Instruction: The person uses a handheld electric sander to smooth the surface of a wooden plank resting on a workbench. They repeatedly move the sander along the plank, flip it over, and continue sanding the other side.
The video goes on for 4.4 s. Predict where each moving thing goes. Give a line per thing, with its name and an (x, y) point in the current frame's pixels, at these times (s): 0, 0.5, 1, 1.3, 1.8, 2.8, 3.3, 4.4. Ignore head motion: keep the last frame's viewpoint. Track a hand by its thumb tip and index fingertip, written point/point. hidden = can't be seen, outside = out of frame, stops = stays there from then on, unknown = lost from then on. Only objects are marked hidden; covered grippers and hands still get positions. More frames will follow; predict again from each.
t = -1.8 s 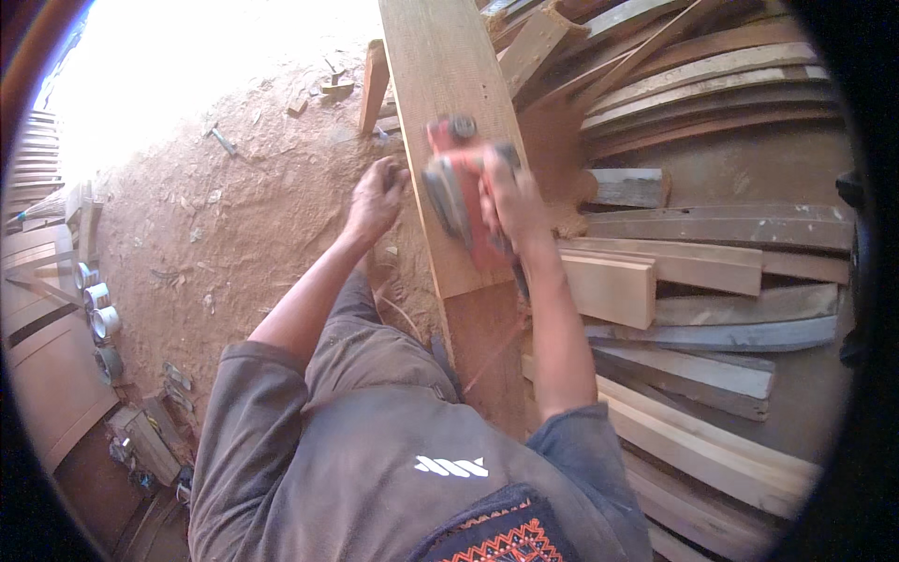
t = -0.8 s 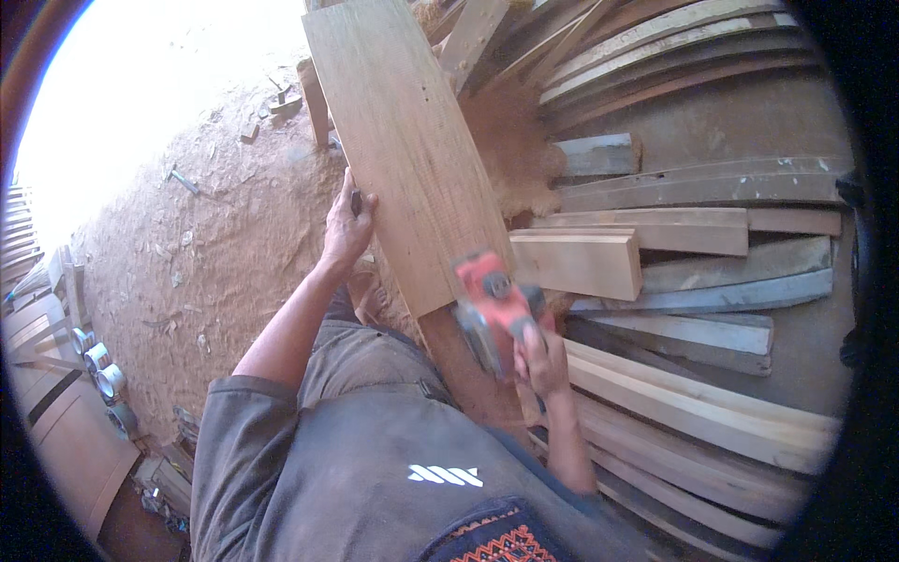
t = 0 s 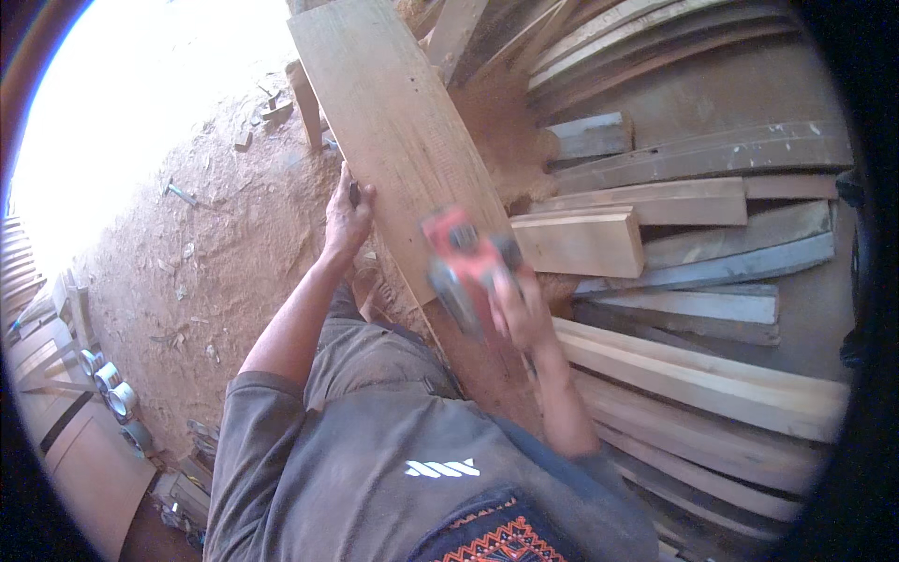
red electric planer (sander): (469, 274) (403, 135) (470, 330) (401, 172) (452, 283) (496, 393) (503, 387) (505, 387)
dark metal try square: (355, 194) (365, 199) (247, 329) (258, 296) (265, 386) (236, 372) (263, 379) (261, 389)
left hand: (371, 190)/(348, 162) (375, 194)/(351, 165) (231, 291)/(226, 289) (256, 276)/(253, 273) (244, 356)/(256, 365) (220, 339)/(225, 346) (250, 350)/(256, 354) (241, 362)/(249, 365)
right hand: (500, 276)/(493, 302) (410, 84)/(416, 125) (498, 335)/(498, 364) (421, 129)/(424, 170) (488, 264)/(474, 291) (518, 345)/(516, 378) (508, 328)/(510, 361) (517, 326)/(516, 364)

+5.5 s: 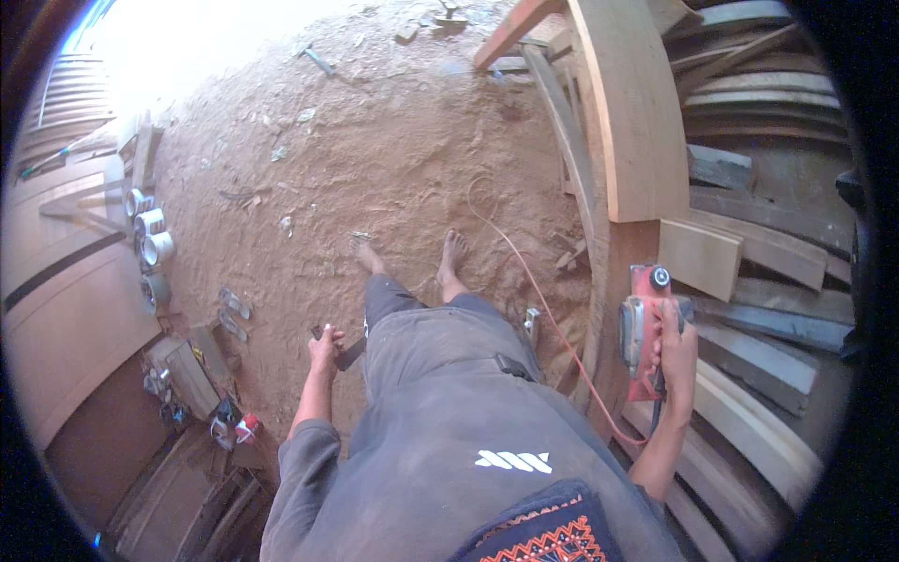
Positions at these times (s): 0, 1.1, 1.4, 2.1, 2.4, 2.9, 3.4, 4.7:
dark metal try square: (344, 355) (327, 252) (335, 295) (348, 246) (351, 266) (343, 274) (355, 264) (382, 271)
left hand: (329, 322)/(334, 327) (326, 213)/(328, 223) (339, 256)/(341, 263) (355, 209)/(354, 217) (350, 230)/(351, 237) (347, 238)/(348, 245) (359, 225)/(359, 232) (365, 236)/(366, 236)
right hand: (668, 302)/(657, 327) (668, 291)/(654, 326) (665, 283)/(654, 319) (671, 289)/(657, 324) (672, 287)/(654, 323) (672, 296)/(656, 326) (672, 293)/(656, 325) (658, 335)/(639, 347)

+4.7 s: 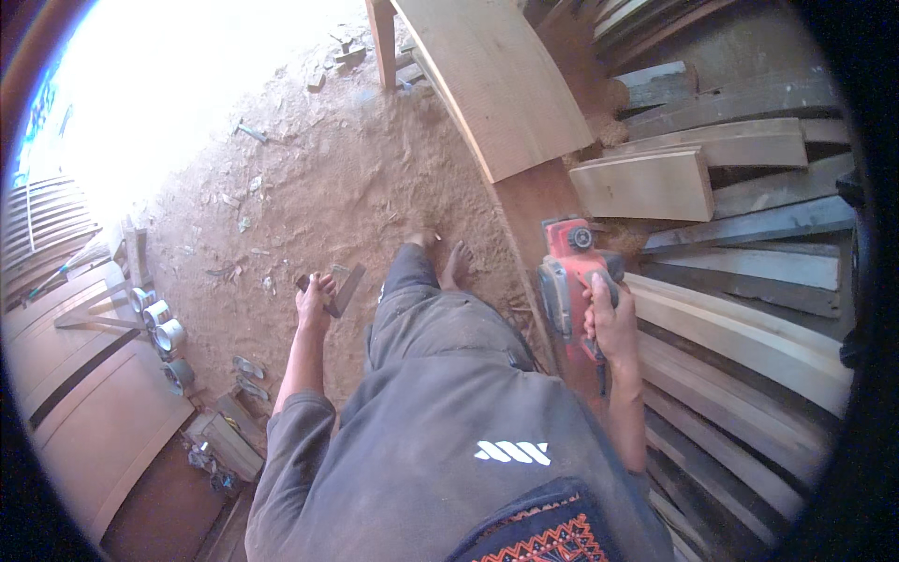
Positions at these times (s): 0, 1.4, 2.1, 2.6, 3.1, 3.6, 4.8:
dark metal try square: (339, 299) (362, 328) (361, 347) (354, 324) (355, 356) (359, 352) (360, 379)
left hand: (313, 273)/(318, 273) (338, 305)/(346, 304) (343, 322)/(350, 323) (331, 299)/(339, 298) (341, 327)/(348, 328) (330, 334)/(337, 330) (333, 363)/(340, 361)
right hand: (598, 276)/(586, 297) (630, 291)/(611, 307) (626, 290)/(608, 307) (626, 289)/(608, 306) (623, 291)/(605, 304) (624, 287)/(604, 301) (614, 282)/(596, 299)

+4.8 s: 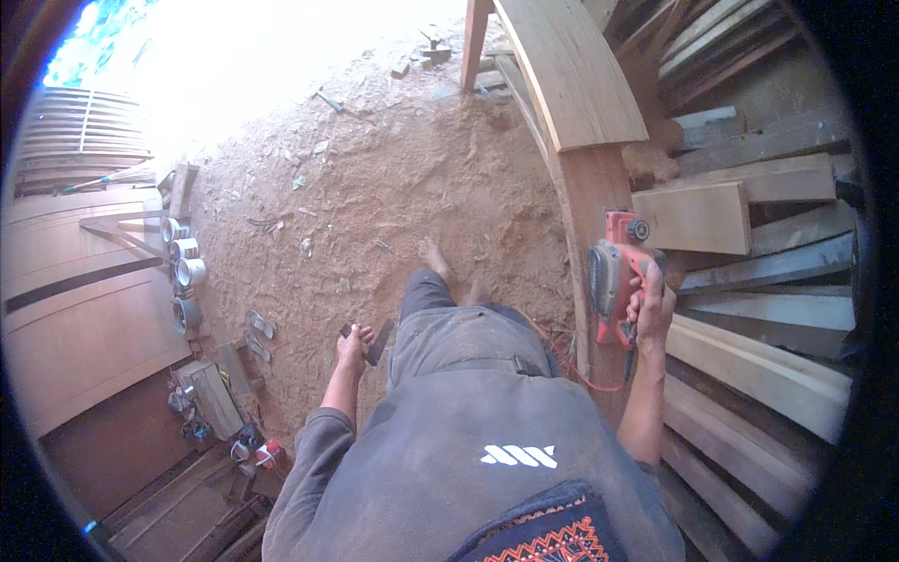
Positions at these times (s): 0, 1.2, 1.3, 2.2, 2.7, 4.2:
dark metal try square: (375, 347) (288, 286) (292, 281) (265, 212) (254, 167) (354, 67)
left hand: (353, 322)/(360, 324) (277, 265)/(285, 268) (272, 265)/(278, 267) (256, 190)/(263, 192) (264, 154)/(271, 163) (355, 58)/(359, 60)
right hand: (656, 264)/(636, 286) (497, 188)/(507, 188) (453, 197)/(464, 197) (483, 122)/(479, 135) (460, 171)/(455, 182) (319, 231)/(315, 227)

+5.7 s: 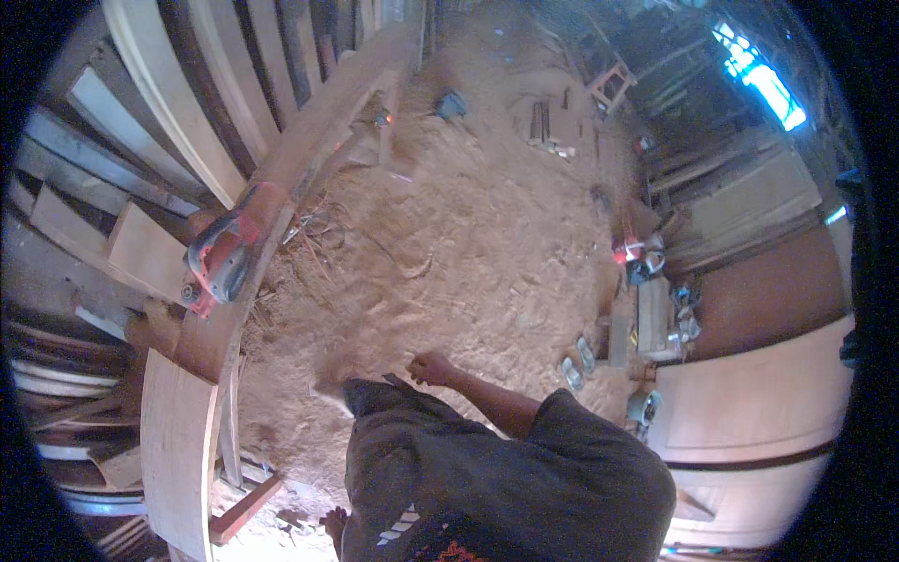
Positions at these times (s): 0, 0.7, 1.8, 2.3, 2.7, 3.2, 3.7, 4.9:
red electric planer (sander): (222, 261) (222, 261) (220, 282) (184, 386) (169, 433) (160, 456) (158, 337) (162, 484)
dark metal try square: hidden (355, 520) (203, 399) (288, 512) (233, 480) (229, 469) (236, 474) (231, 466)
left hand: (349, 508)/(340, 503) (351, 542)/(356, 541) (219, 424)/(219, 421) (298, 516)/(297, 516) (226, 478)/(231, 490) (219, 466)/(225, 490) (225, 469)/(231, 487) (219, 463)/(226, 485)
right hand: (406, 368)/(411, 374) (253, 260)/(254, 256) (220, 265)/(228, 274) (174, 379)/(187, 371) (153, 430)/(167, 405) (143, 459)/(160, 441) (147, 321)/(161, 302) (148, 493)/(165, 487)

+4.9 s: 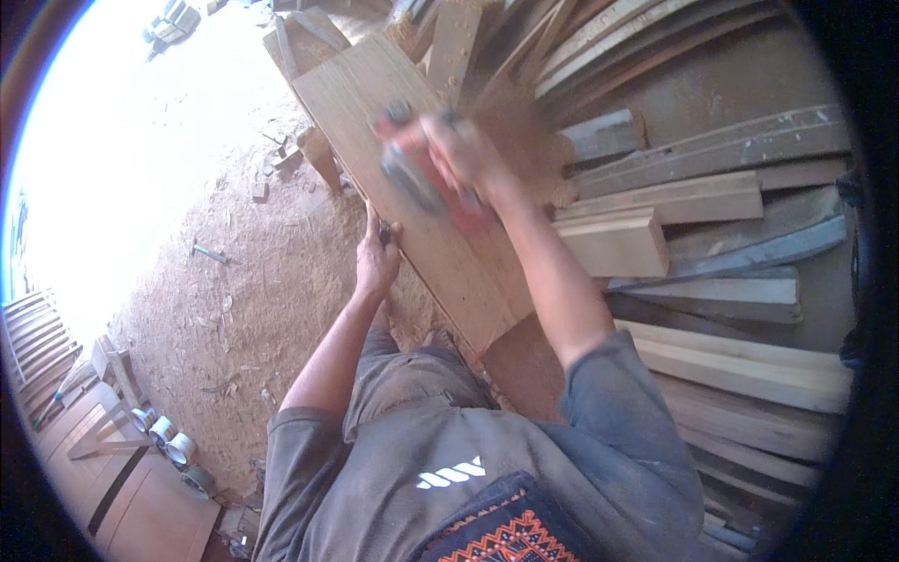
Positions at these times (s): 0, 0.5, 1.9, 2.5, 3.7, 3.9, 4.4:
red electric planer (sander): (427, 166) (517, 318) (551, 379) (493, 332) (436, 174) (492, 261) (491, 245)
dark metal try square: (385, 236) (297, 293) (475, 297) (323, 345) (398, 250) stops
left hand: (397, 226)/(369, 200) (266, 267)/(258, 257) (429, 325)/(434, 313) (294, 358)/(298, 345) (410, 242)/(382, 216) stops
right hand: (431, 134)/(419, 157) (537, 318)/(529, 344) (555, 406)/(549, 386) (510, 326)/(509, 343) (454, 140)/(462, 183) (515, 242)/(520, 272) (509, 214)/(505, 247)

